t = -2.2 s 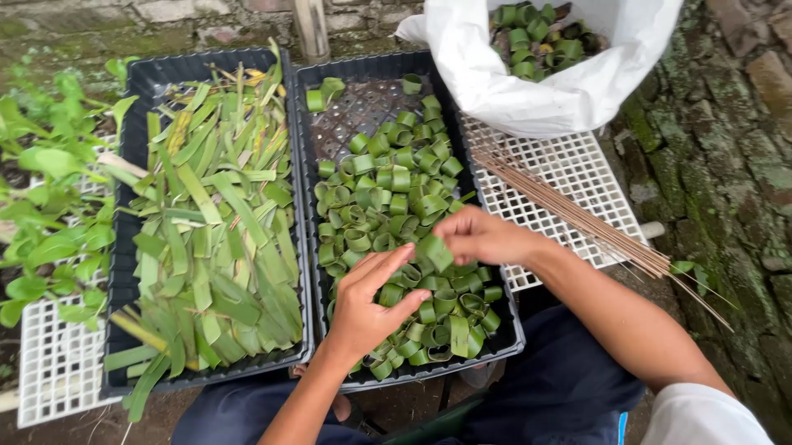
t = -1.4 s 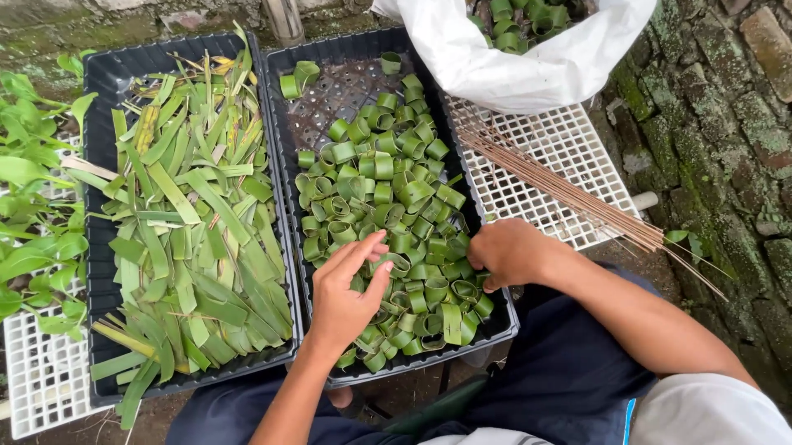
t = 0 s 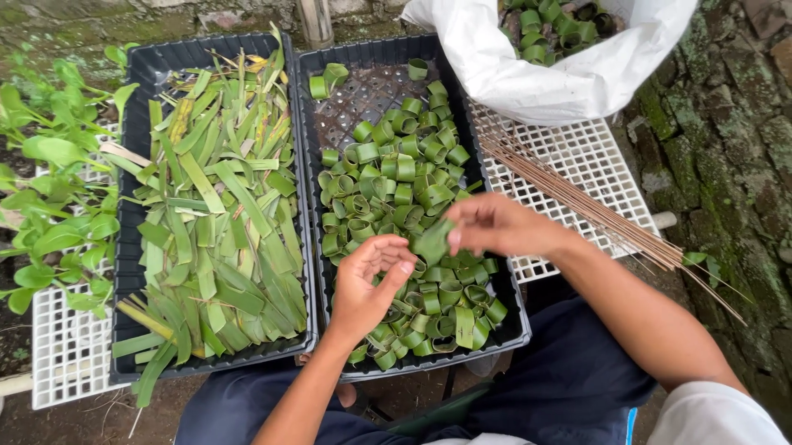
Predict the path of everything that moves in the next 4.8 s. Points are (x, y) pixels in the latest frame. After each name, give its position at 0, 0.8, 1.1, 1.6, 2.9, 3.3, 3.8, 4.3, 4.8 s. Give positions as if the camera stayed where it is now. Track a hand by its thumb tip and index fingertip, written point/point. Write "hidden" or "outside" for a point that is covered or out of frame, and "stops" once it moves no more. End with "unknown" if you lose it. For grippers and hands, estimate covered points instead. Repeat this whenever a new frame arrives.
rolled green leaf ring: hidden hidden hidden hidden hidden hidden (443, 259) (446, 207) hidden
left hand: (411, 260)/(408, 243) (404, 255)/(403, 236) (400, 258)/(400, 237) (434, 288)/(429, 238) (399, 252)/(399, 234) (394, 252)/(399, 239) (419, 270)/(416, 244) (408, 264)/(410, 246) (404, 258)/(406, 238)
right hand: (451, 240)/(444, 241) (492, 248)/(482, 243) (490, 244)/(485, 230) (439, 262)/(418, 256) (469, 193)/(461, 178) (496, 267)/(477, 245) (453, 266)/(417, 257) (460, 201)/(426, 192) (478, 227)/(474, 215)

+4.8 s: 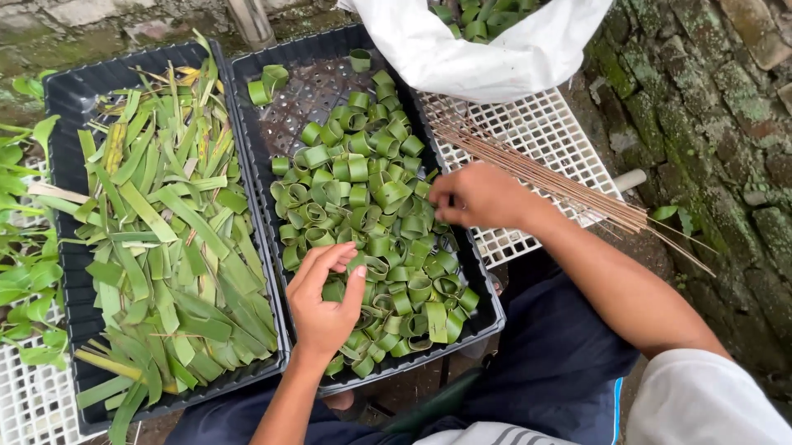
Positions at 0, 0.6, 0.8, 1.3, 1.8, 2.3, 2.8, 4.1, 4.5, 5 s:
rolled green leaf ring: hidden (395, 255) (393, 265) (389, 272) (392, 272) hidden hidden hidden hidden hidden
rolled green leaf ring: hidden hidden hidden hidden hidden hidden hidden (402, 288) (419, 273) (423, 286)
left hand: (359, 265)/(357, 245) (390, 278)/(386, 247) (384, 274)/(384, 254) (384, 275)/(373, 261) (383, 274)/(378, 263) (356, 272)/(347, 249) (353, 266)/(350, 249) (393, 279)/(401, 268) (395, 277)/(404, 278) (411, 306)/(415, 298)
right hand: (438, 219)/(432, 207) (404, 247)/(392, 242) (398, 256)/(386, 262) (386, 267)/(375, 269) (386, 266)/(373, 269) (511, 52)/(508, 1) (443, 235)/(437, 227) (404, 311)/(411, 287) (427, 284)/(420, 277) (423, 307)/(426, 302)

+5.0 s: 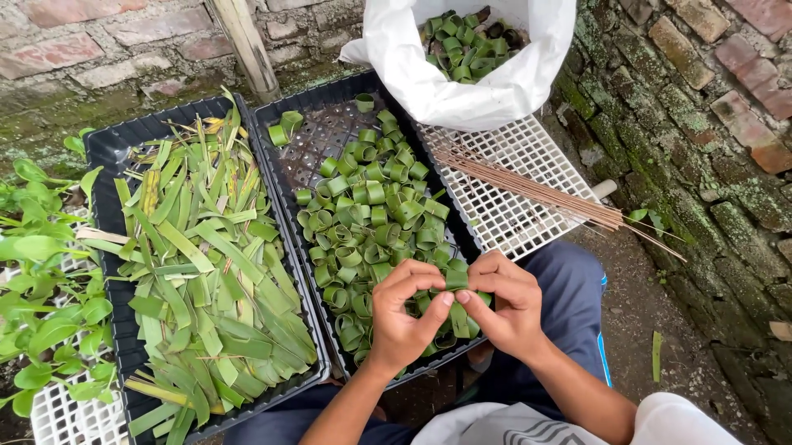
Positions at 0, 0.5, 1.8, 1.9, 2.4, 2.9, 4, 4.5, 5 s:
rolled green leaf ring: (455, 277) (456, 278) (455, 282) (457, 290) (470, 294) (465, 153) hidden hidden hidden
rolled green leaf ring: hidden hidden hidden hidden hidden hidden hidden (421, 301) (416, 338)
left hand: (449, 293)/(449, 288) (449, 288)/(450, 293) (439, 280)/(447, 284) (440, 284)/(446, 287) (459, 286)/(467, 287) (276, 239)/(270, 225) (413, 326)/(420, 312) (402, 298)/(416, 288) (418, 329)/(409, 330)
right hand: (458, 293)/(459, 290) (459, 294)/(462, 292) (453, 302)/(471, 262) (444, 304)/(455, 270) (450, 311)/(449, 270) (447, 172)/(458, 140) (417, 290)/(416, 273) (457, 283)/(462, 253) (445, 305)/(441, 300)

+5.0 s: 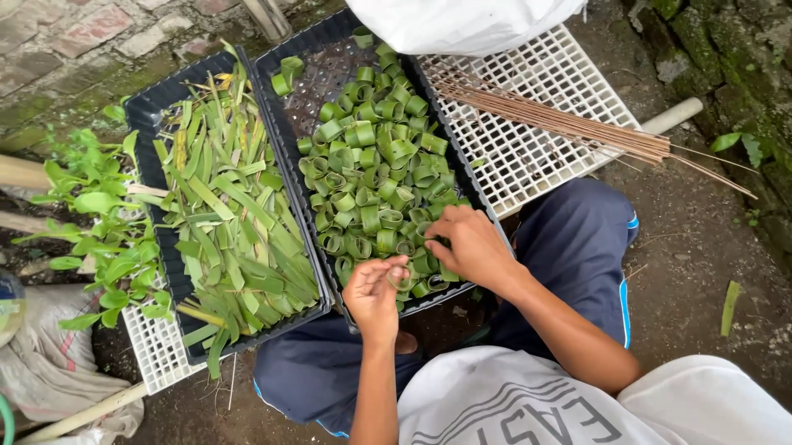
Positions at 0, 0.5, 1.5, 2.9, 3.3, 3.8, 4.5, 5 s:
left hand: (400, 267)/(392, 268) (394, 271)/(383, 260) (397, 274)/(392, 265) (417, 288)/(414, 280) (417, 302)/(415, 297) (381, 311)/(382, 311) (374, 286)/(373, 263) (405, 294)/(392, 276)
right hand: (433, 244)/(430, 240) (429, 284)/(425, 254) (422, 300)/(419, 277) (427, 207)/(415, 184) (397, 51)/outside (415, 283)/(411, 279) (418, 247)/(398, 237) (407, 273)/(394, 251)

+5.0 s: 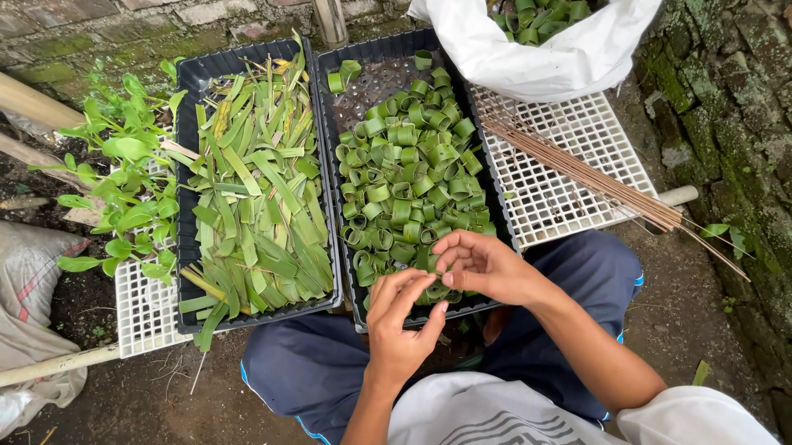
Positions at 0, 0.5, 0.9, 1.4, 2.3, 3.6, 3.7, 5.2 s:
rolled green leaf ring: hidden hidden hidden (439, 300) (473, 158) hidden hidden hidden
left hand: (443, 298)/(435, 278) (395, 273)/(402, 266) (390, 283)/(398, 277) (438, 310)/(437, 310) (411, 305)/(410, 293) (397, 312)/(398, 312) (396, 305)/(398, 305) (407, 308)/(404, 296)
right hand: (443, 280)/(433, 257) (449, 281)/(445, 267) (423, 291)/(411, 297) (438, 296)/(441, 295) (475, 177)/(468, 161) (410, 299)/(413, 295) (422, 294)/(420, 289) (498, 168)/(484, 157)

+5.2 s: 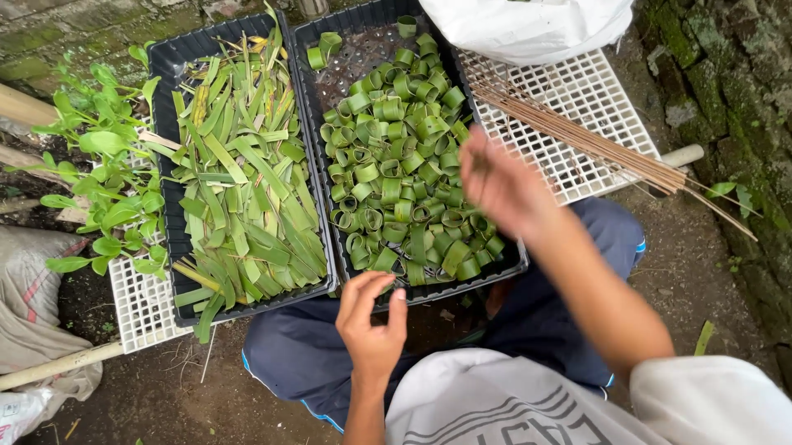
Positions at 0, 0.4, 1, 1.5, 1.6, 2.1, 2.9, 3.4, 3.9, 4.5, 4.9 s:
rolled green leaf ring: hidden hidden hidden hidden hidden (451, 257) (462, 262) (468, 265) (450, 310) (452, 299) (458, 300)
rolled green leaf ring: hidden hidden hidden hidden hidden (443, 236) (438, 238) (435, 239) (438, 248) (442, 260) (445, 269)
rolled green leaf ring: hidden hidden hidden hidden hidden hidden (375, 280) (395, 280) (418, 290) (418, 291) (405, 280)
left hand: (400, 290)/(396, 278) (362, 297)/(360, 284) (389, 294)/(373, 278) (391, 294)/(382, 274) (391, 295)/(382, 275) (393, 295)/(385, 283) (370, 290)/(370, 285) (397, 289)/(398, 279) (427, 303)/(413, 271) (422, 303)/(410, 285) (410, 295)/(396, 278)
right hand: (486, 139)/(472, 128) outside (417, 286)/(401, 270) (405, 292)/(394, 276) (406, 293)/(395, 279) (456, 228)/(435, 223) (406, 278)/(405, 277) (445, 245)/(440, 247) (432, 278)/(426, 293) (430, 299)/(427, 300) (462, 261)/(428, 245)

